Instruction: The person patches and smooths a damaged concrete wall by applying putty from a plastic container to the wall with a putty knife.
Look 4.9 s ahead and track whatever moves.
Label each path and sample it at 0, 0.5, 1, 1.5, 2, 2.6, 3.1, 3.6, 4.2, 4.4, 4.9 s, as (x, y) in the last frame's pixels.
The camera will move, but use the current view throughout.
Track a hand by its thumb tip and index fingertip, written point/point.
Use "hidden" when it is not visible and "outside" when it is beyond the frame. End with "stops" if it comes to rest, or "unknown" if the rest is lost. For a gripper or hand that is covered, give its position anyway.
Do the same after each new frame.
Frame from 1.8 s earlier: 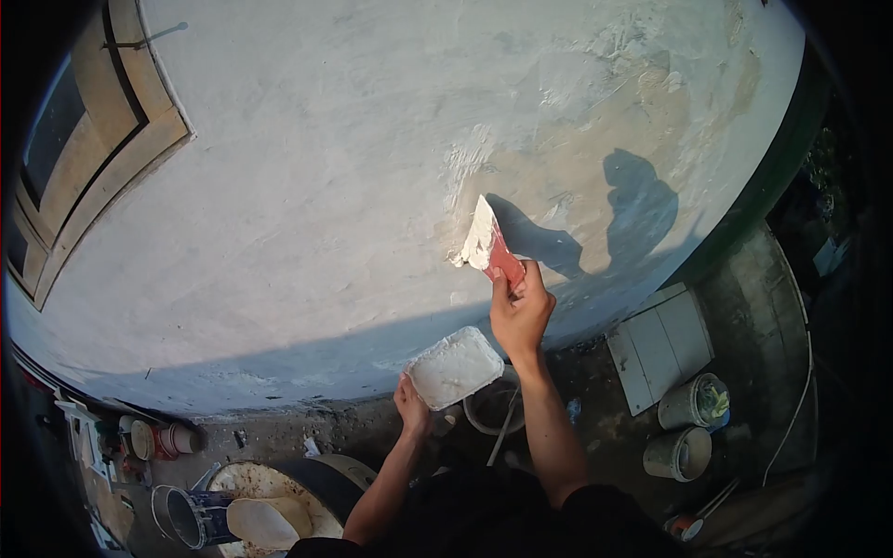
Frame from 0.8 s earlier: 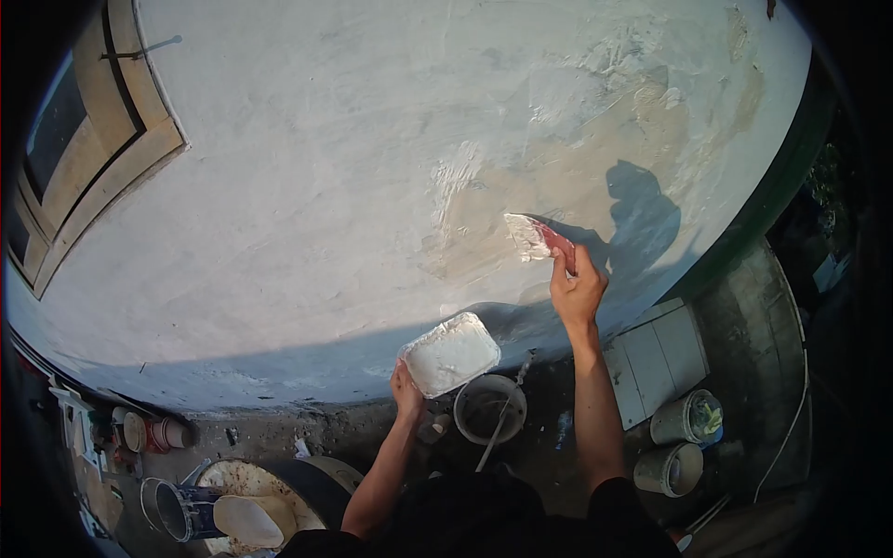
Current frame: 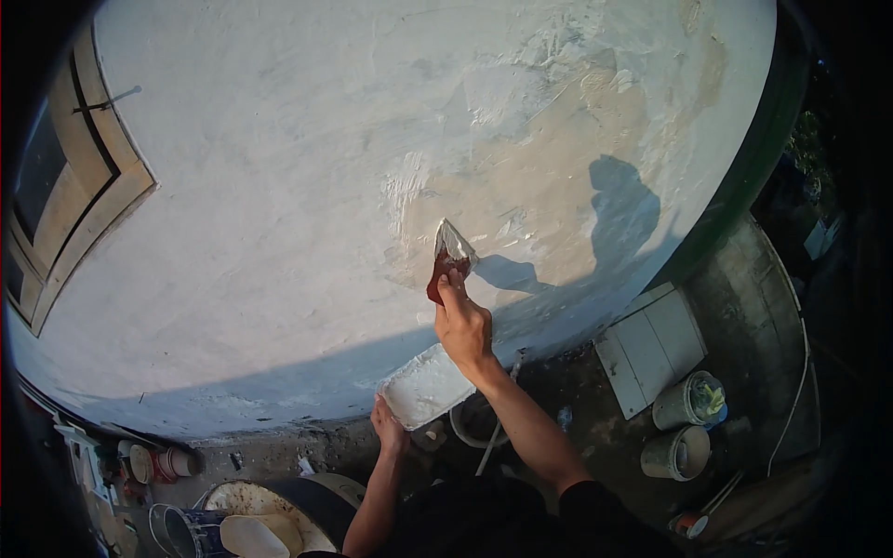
red putty knife: (449, 258) (454, 239) (572, 214) (489, 227) (568, 217) (414, 244) (355, 253) (394, 187) (507, 113) (591, 129) (377, 221)
white rectangular plastic putty container: (426, 386) (442, 387) (450, 387) (441, 388) (443, 390) (420, 398) (416, 406) (424, 402) (426, 397) (424, 398) (411, 405)
left hand: (377, 395)/(394, 388) (391, 392)/(410, 388) (396, 393)/(415, 389) (388, 395)/(406, 390) (391, 397)/(409, 392) (369, 406)/(389, 399) (369, 405)/(389, 402) (373, 406)/(392, 400) (376, 401)/(394, 396) (372, 404)/(392, 398) (365, 405)/(384, 400)
right hand: (443, 295)/(445, 279) (475, 242)/(485, 243) (586, 228)/(591, 230) (474, 266)/(482, 236) (565, 246)/(572, 221) (428, 290)/(427, 260) (359, 294)/(342, 262) (415, 189)/(429, 187) (530, 110)/(544, 111) (605, 158)/(613, 141) (363, 271)/(370, 235)

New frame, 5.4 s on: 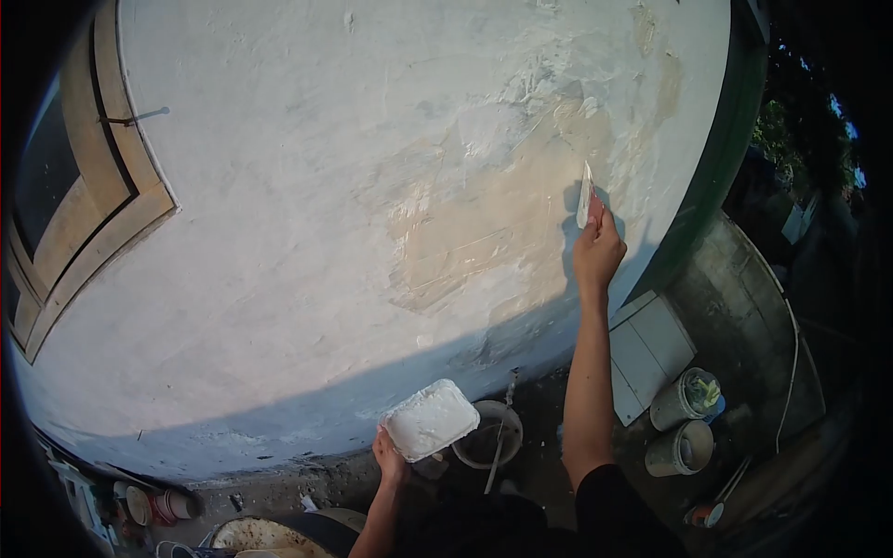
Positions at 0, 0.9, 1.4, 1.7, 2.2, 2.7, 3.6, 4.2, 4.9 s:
red putty knife: (589, 199) (625, 157) (466, 168) (622, 119) (466, 134) (542, 165) (559, 416) (607, 373) (639, 358)
white rectangular plastic putty container: (430, 420) (449, 417) (458, 409) (463, 410) (477, 402) (487, 405) (510, 432) (573, 402) (607, 378)
left hand: (378, 427)/(398, 422) (400, 424)/(416, 420) (406, 417)/(425, 412) (412, 417)/(431, 413) (426, 409)/(445, 405) (436, 411)/(455, 409) (469, 426)/(485, 426) (537, 404)/(548, 401) (581, 388)/(582, 379)
right hand: (586, 220)/(592, 202) (619, 175)/(624, 159) (485, 215)/(486, 181) (626, 137)/(630, 119) (488, 185)/(486, 144) (533, 198)/(536, 171) (567, 424)/(569, 412) (621, 379)/(620, 371) (647, 363)/(645, 358)

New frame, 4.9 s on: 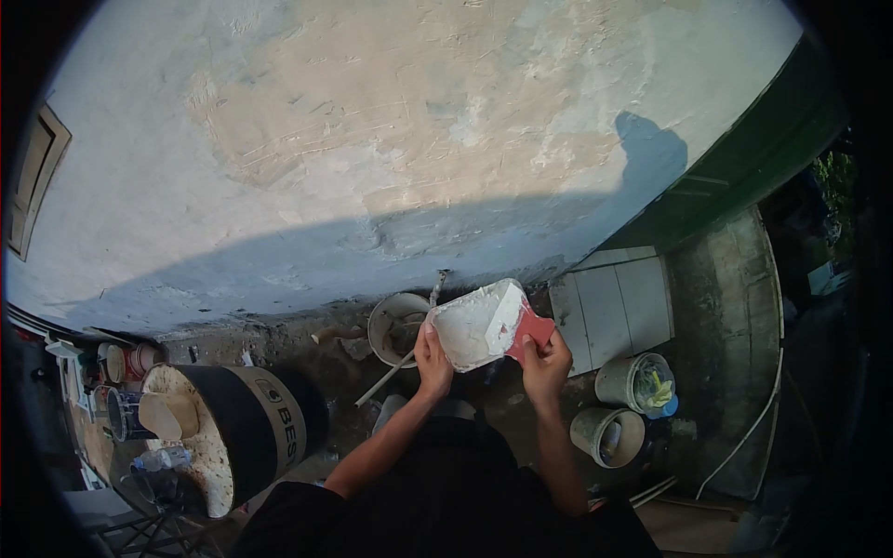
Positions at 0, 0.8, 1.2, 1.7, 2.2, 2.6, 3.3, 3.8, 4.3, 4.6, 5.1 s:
red putty knife: (519, 324) (482, 311) (477, 312) (470, 308) (461, 307) (459, 309) (481, 305) (479, 309) (471, 303) (454, 312) (472, 291)
white rectangular plastic putty container: (474, 328) (464, 335) (457, 338) (452, 335) (454, 336) (452, 336) (449, 323) (444, 326) (447, 344) (430, 335) (434, 332)
left hand: (428, 326)/(443, 315) (415, 319)/(434, 313) (409, 322)/(428, 316) (403, 319)/(424, 314) (405, 316)/(427, 311) (407, 317)/(427, 315) (404, 311)/(425, 309) (400, 315)/(421, 311) (406, 327)/(421, 315) (388, 320)/(406, 315) (386, 317)/(403, 309)
right hand: (528, 337)/(529, 329) (500, 317)/(494, 309) (495, 320)/(495, 312) (482, 313)/(480, 302) (473, 313)/(473, 302) (469, 315)/(467, 310) (496, 311)/(493, 298) (495, 315)/(494, 300) (485, 314)/(487, 304) (469, 323)/(470, 315) (480, 307)/(485, 299)

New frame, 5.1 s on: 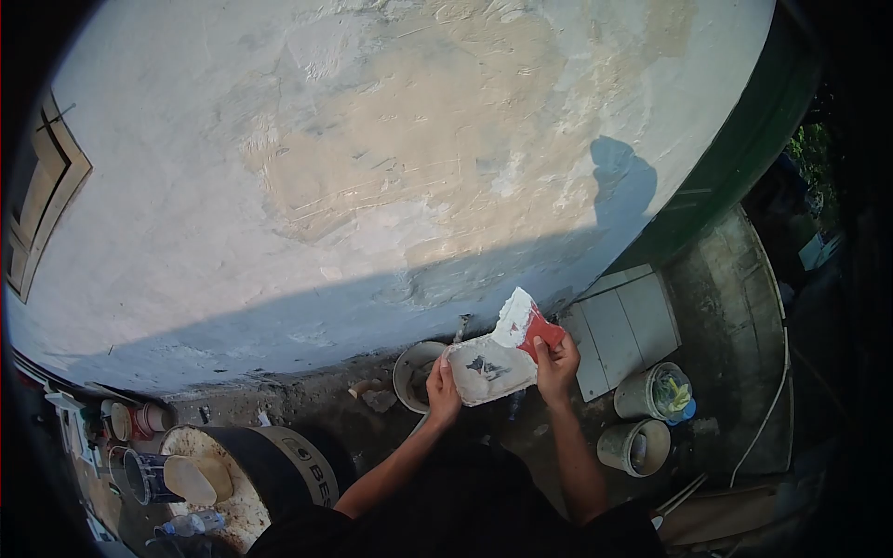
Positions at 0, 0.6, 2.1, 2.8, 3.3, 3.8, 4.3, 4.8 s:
red putty knife: (527, 325) (506, 329) (585, 81) (588, 105) (628, 41) (585, 161) (655, 24) (548, 192)
white rectangular plastic putty container: (491, 368) (477, 357) (507, 317) (494, 328) (479, 341) (496, 334) (513, 322) (510, 329)
left hand: (445, 360)/(457, 352) (436, 347)/(453, 347) (451, 308)/(472, 312) (438, 324)/(460, 325) (423, 335)/(446, 336) (442, 329)/(463, 331) (461, 324)/(482, 322) (458, 329)/(478, 329)
right hand: (537, 338)/(540, 331) (521, 339)/(524, 332) (584, 117)/(577, 90) (594, 136)/(583, 110) (645, 81)/(634, 55) (602, 183)/(591, 163) (681, 54)/(670, 31) (547, 222)/(545, 197)

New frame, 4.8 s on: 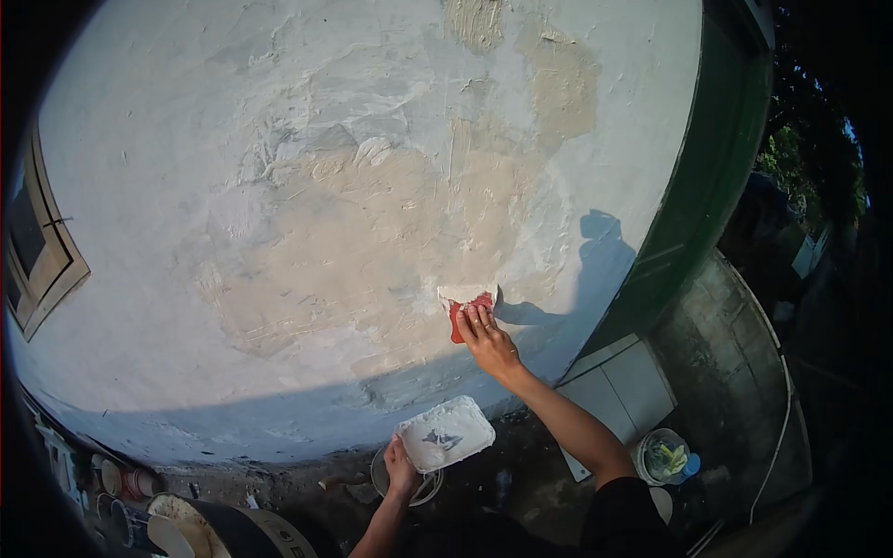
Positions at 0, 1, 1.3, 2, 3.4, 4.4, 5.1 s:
red putty knife: (467, 307) (509, 244) (462, 251) (463, 265) (464, 290) (488, 424) (459, 456)
white rectangular plastic putty container: (445, 434) (429, 444) (428, 447) (430, 444) (423, 447) (450, 443) (449, 449)
left hand: (394, 435)/(415, 434) (380, 445)/(400, 444) (377, 446)/(397, 444) (380, 444)/(401, 441) (373, 446)/(394, 443) (406, 445)/(419, 436) (412, 447)/(427, 439)
right hand: (469, 335)/(463, 313) (525, 271)/(518, 245) (458, 281)/(456, 254) (462, 293)/(454, 271) (464, 316)/(454, 295) (499, 430)/(496, 424) (473, 453)/(458, 456)

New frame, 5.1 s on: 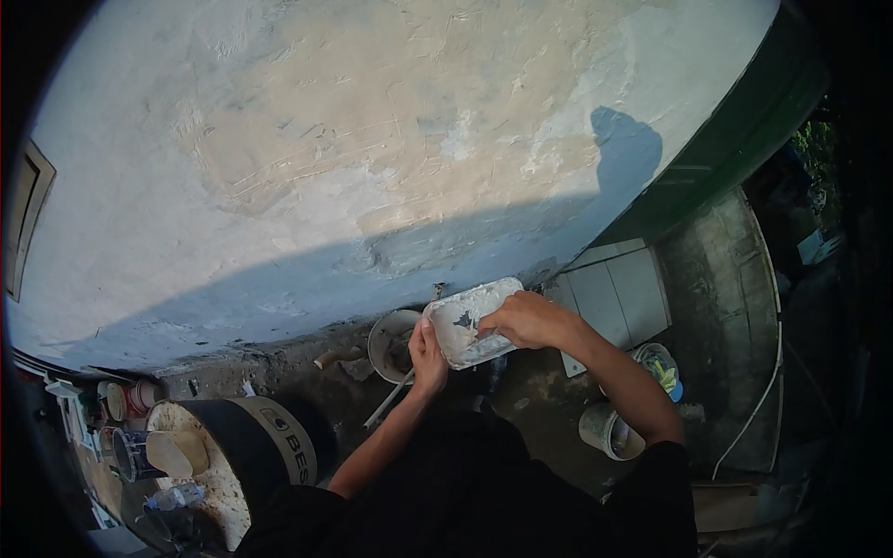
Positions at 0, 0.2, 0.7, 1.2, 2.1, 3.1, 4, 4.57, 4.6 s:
red putty knife: (483, 333) (480, 335) (495, 330) (493, 321) (552, 180) hidden outside outside outside
white rectangular plastic putty container: (469, 324) (469, 327) (477, 322) (482, 324) (489, 287) (463, 302) stops
left hand: (426, 319)/(443, 310) (425, 322)/(443, 314) (431, 318)/(451, 316) (434, 313)/(456, 313) (429, 284)/(452, 285) (402, 301)/(426, 304) stops
right hand: (500, 331)/(482, 333) (496, 336)/(478, 337) (513, 327)/(491, 332) (507, 326)/(497, 320) (567, 183)/(564, 170) unknown

